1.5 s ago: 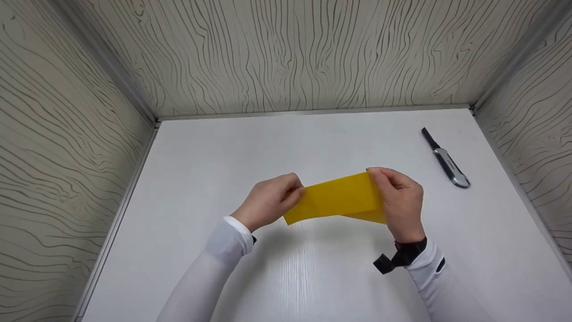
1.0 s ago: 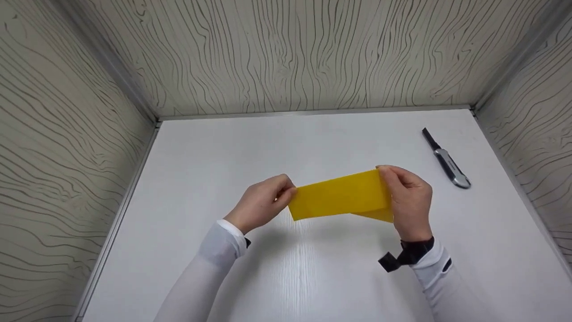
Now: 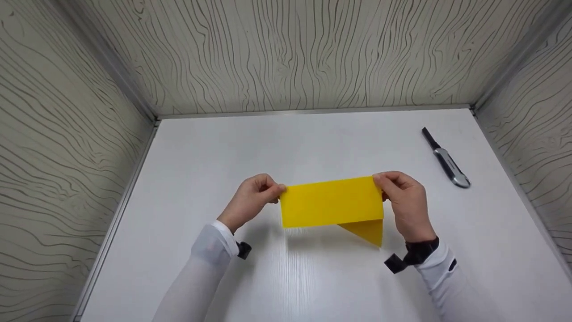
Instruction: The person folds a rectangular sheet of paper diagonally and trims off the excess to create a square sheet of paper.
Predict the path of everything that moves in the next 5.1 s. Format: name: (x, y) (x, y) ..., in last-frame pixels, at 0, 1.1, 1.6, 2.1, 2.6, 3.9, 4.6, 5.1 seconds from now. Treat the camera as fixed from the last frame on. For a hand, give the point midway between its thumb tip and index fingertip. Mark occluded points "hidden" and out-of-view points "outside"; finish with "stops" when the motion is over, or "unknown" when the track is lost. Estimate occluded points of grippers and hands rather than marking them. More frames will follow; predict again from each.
folded yellow paper: (333, 204) (319, 225) (321, 225) (320, 225) (308, 222) (308, 214) stops
left hand: (290, 199) (284, 208) (330, 235) (331, 236) (327, 235) (319, 235) stops
right hand: (382, 184) (356, 215) (356, 214) (349, 221) (344, 232) (334, 250) (335, 247) (379, 201)

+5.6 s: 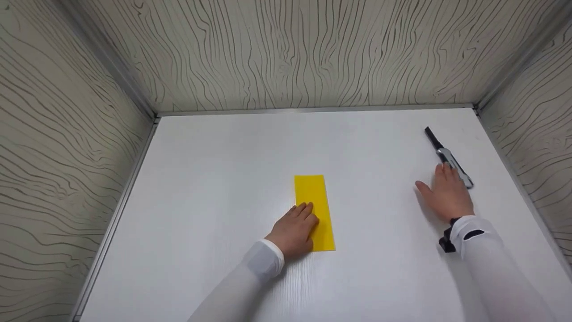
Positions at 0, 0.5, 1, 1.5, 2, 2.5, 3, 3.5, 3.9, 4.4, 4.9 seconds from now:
black and silver utility knife: (449, 160) (448, 159) (441, 161) (410, 169) (389, 185) (382, 195) (382, 196) (382, 196) (380, 195) (374, 202) (371, 208)
right hand: (435, 180) (449, 180) (442, 183) (415, 194) (396, 212) (392, 225) (392, 209) (392, 209) (390, 209) (384, 216) (380, 223)

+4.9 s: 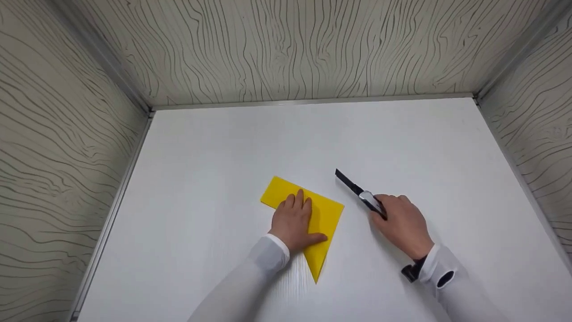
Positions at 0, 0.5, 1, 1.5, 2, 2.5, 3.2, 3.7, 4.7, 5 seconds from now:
black and silver utility knife: (370, 200) (370, 204) (369, 205) (370, 206) (370, 207) (370, 207) (381, 208) (381, 223) (367, 215) (363, 218)
left hand: (324, 225) (324, 225) (323, 224) (334, 224) (335, 225) (334, 222) (325, 213) (322, 212) (327, 227) (328, 222)
right hand: (379, 215) (380, 218) (379, 219) (380, 221) (380, 221) (380, 222) (390, 222) (392, 231) (379, 226) (375, 229)

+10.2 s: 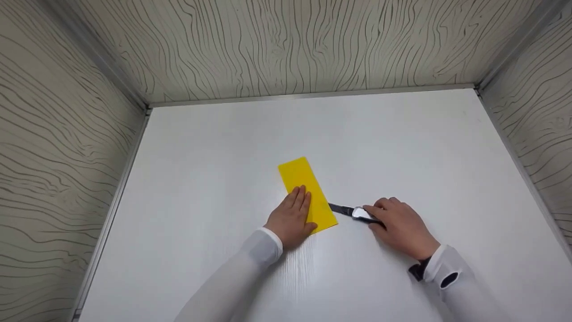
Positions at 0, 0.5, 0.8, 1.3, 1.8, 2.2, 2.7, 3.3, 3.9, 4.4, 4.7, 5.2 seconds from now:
black and silver utility knife: (362, 215) (355, 217) (355, 216) (363, 211) (358, 211) (352, 209) (359, 204) (356, 205) (348, 202) (355, 199) (355, 199) (348, 195)
right hand: (375, 224) (368, 225) (368, 225) (375, 221) (370, 221) (364, 219) (371, 215) (368, 214) (359, 212) (367, 209) (367, 209) (359, 206)

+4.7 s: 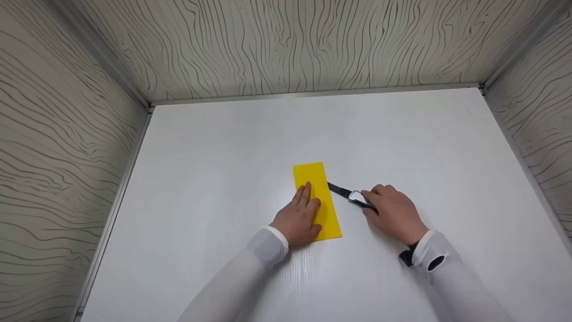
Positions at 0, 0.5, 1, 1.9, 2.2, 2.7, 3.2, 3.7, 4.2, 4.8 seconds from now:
black and silver utility knife: (357, 199) (351, 195) (352, 194) (348, 187) (344, 185) (354, 181) (378, 172) (409, 179) (409, 180) (412, 182)
right hand: (370, 209) (362, 206) (365, 205) (360, 197) (355, 195) (365, 192) (389, 186) (419, 192) (420, 193) (375, 199)

